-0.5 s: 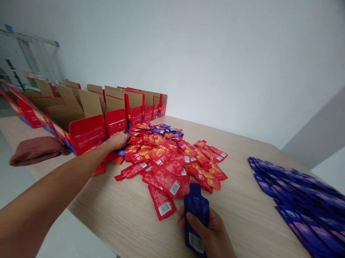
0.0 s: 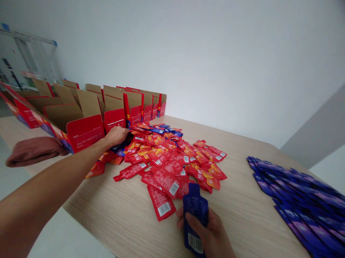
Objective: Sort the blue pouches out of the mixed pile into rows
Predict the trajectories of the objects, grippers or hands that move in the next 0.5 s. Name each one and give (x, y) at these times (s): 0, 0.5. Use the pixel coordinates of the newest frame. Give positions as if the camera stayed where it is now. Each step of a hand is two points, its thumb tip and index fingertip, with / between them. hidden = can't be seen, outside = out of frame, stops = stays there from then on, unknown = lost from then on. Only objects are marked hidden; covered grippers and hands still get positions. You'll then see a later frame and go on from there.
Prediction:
blue pouch: (127, 140) (134, 128)
left hand: (128, 139)/(127, 134) (138, 121)/(135, 119)

